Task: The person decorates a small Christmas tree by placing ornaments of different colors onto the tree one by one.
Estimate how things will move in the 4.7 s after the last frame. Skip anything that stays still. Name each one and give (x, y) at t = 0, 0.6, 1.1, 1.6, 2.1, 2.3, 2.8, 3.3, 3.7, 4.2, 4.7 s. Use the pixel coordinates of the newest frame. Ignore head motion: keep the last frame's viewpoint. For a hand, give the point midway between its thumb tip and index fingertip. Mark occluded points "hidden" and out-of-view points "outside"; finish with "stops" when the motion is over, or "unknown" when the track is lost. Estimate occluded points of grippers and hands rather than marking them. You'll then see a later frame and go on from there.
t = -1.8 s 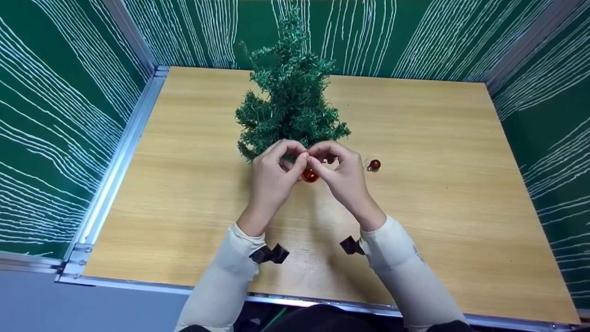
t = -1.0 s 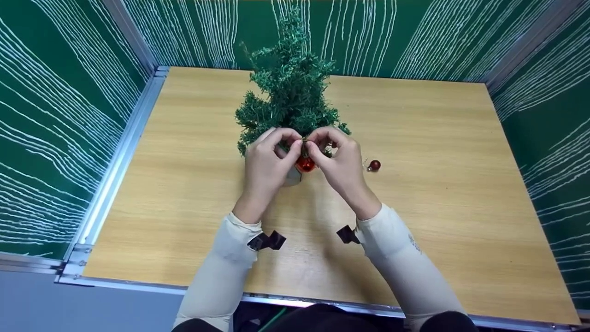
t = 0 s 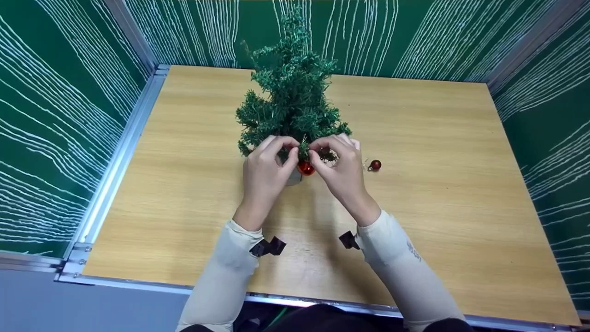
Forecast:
left hand: (307, 145) (299, 151) (294, 171) (302, 195) (306, 201) (306, 202) (307, 202) (303, 196) (297, 180) (296, 161) (298, 156)
right hand: (321, 148) (346, 150) (388, 143) (394, 148) (391, 158) (389, 161) (388, 164) (387, 167) (387, 169) (386, 173) (387, 175)

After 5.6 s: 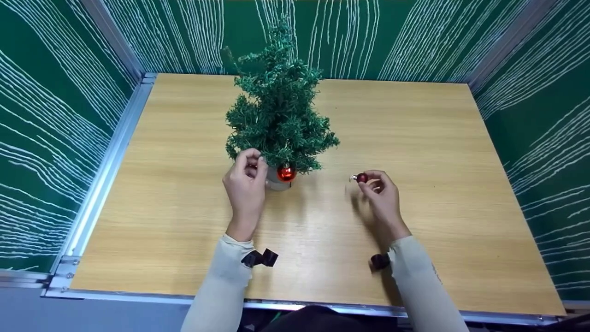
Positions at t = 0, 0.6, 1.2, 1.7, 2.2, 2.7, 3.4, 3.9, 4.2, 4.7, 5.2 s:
small dark red ball ornament: (361, 178) (363, 178) (363, 174) (362, 171) (359, 172) (359, 172) (355, 173) (350, 174) (347, 176) (343, 180) (342, 183)
left hand: (273, 155) (269, 155) (263, 152) (261, 151) (265, 160) (264, 162) (290, 169) (323, 182) (335, 185) stops
right hand: (373, 177) (375, 177) (375, 174) (374, 171) (372, 171) (372, 171) (367, 171) (363, 172) (359, 175) (355, 179) (355, 181)

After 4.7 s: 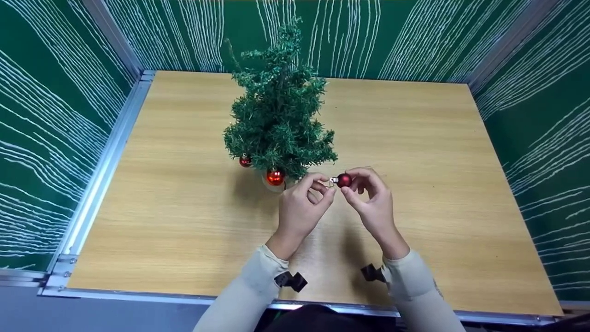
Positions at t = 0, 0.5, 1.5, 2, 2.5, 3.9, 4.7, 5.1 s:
small dark red ball ornament: (344, 180) (343, 182) (334, 195) hidden hidden hidden (332, 155) (330, 162)
left hand: (342, 183) (338, 184) (336, 185) (339, 187) (337, 186) (341, 147) (339, 143) (335, 147)
right hand: (356, 179) (355, 181) (342, 193) (341, 186) (343, 187) (347, 150) (347, 143) (344, 146)

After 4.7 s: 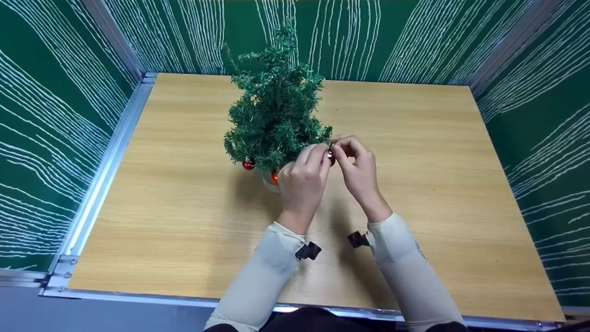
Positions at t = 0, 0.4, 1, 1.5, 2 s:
small dark red ball ornament: (330, 159) (328, 165) (328, 173) stops
left hand: (337, 146) (333, 150) (330, 158) (330, 161) (331, 167)
right hand: (345, 147) (342, 149) (339, 154) stops

